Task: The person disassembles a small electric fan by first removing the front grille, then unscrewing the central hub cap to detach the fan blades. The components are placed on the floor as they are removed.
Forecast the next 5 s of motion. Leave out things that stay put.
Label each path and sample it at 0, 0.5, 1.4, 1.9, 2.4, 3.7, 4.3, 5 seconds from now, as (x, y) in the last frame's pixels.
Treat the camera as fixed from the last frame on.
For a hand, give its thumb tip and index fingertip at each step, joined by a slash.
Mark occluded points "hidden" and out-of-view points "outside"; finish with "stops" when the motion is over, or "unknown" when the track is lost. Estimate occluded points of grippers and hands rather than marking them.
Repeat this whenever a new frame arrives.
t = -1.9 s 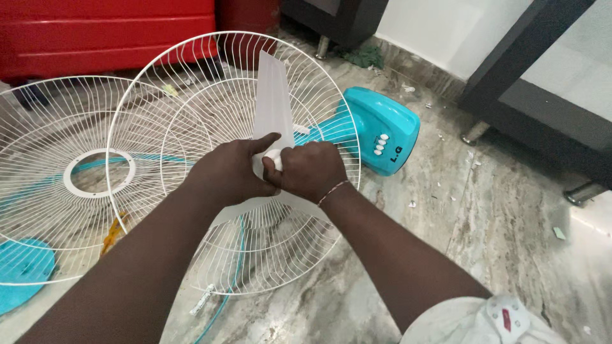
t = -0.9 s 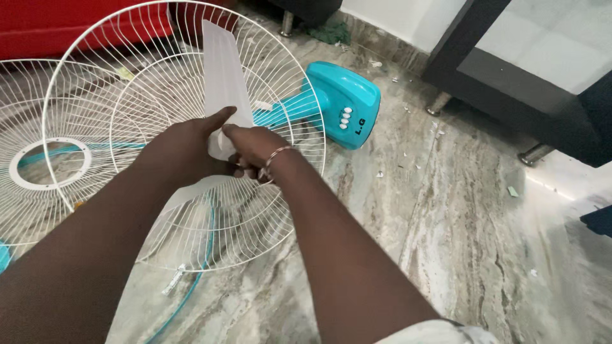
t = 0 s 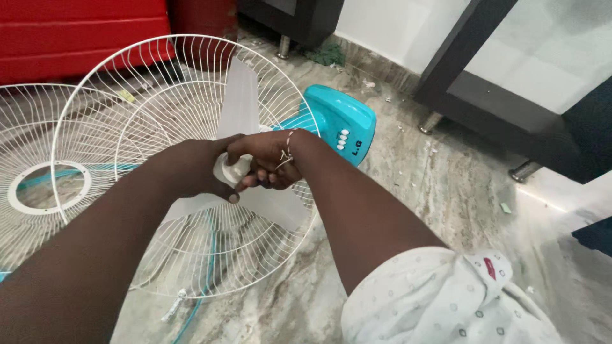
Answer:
white round hub cap: (235, 168) (237, 166) (232, 160) (234, 157) (235, 153) (238, 157) stops
translucent three-blade fan propeller: (236, 166) (239, 165) (235, 159) (232, 155) (234, 152) (236, 155) stops
left hand: (237, 208)/(250, 141) (237, 209)/(253, 141) (237, 205)/(249, 132) (237, 200)/(243, 129) (236, 199)/(243, 130) (240, 199)/(240, 128) stops
right hand: (231, 162)/(240, 180) (233, 183)/(255, 187) (233, 150)/(252, 175) (223, 168)/(250, 149) (243, 140)/(252, 173) (232, 165)/(248, 155) (240, 177)/(254, 148) (235, 179)/(252, 152)

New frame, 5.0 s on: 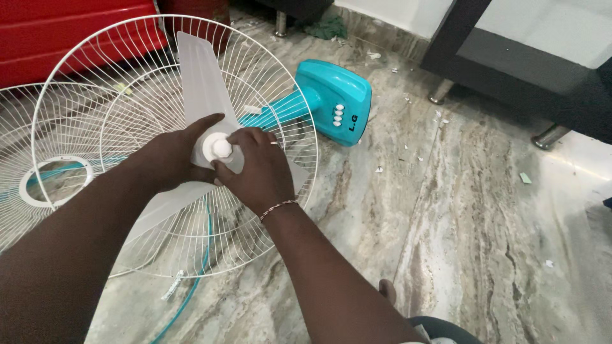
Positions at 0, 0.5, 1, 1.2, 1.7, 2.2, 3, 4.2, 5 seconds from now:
white round hub cap: (219, 147) (239, 198) (257, 241) (257, 241) (230, 240) (170, 248) (95, 275) (78, 284) hidden
translucent three-blade fan propeller: (219, 145) (219, 146) (216, 144) (212, 143) (200, 149) (200, 149) (200, 149) (200, 149) (218, 166)
left hand: (225, 184)/(219, 115) (225, 184)/(220, 115) (228, 184)/(211, 111) (223, 181)/(199, 112) (190, 257)/(192, 228) (162, 244)/(160, 250) (73, 276)/(69, 282) (60, 183)/(30, 124) (210, 177)/(204, 119)
right hand: (216, 166)/(231, 138) (217, 163)/(230, 153) (239, 186)/(251, 184) (244, 222)/(250, 216) (230, 237)/(232, 225) (196, 232)/(210, 235) (222, 235)/(231, 239) (241, 284)/(242, 255) (242, 183)/(234, 131)

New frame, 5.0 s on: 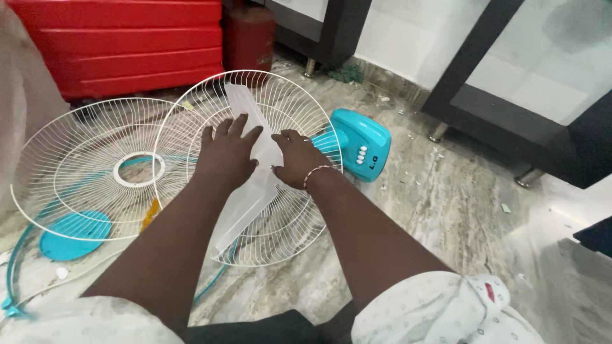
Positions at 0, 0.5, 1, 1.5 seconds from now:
translucent three-blade fan propeller: (264, 156) (250, 157) (252, 149) (248, 143)
left hand: (256, 164)/(259, 125) (231, 152)/(255, 134) (244, 168)/(254, 132) (247, 162)/(240, 125)
right hand: (275, 172)/(273, 136) (241, 181)/(260, 136) (241, 171)/(263, 136) (248, 153)/(257, 128)

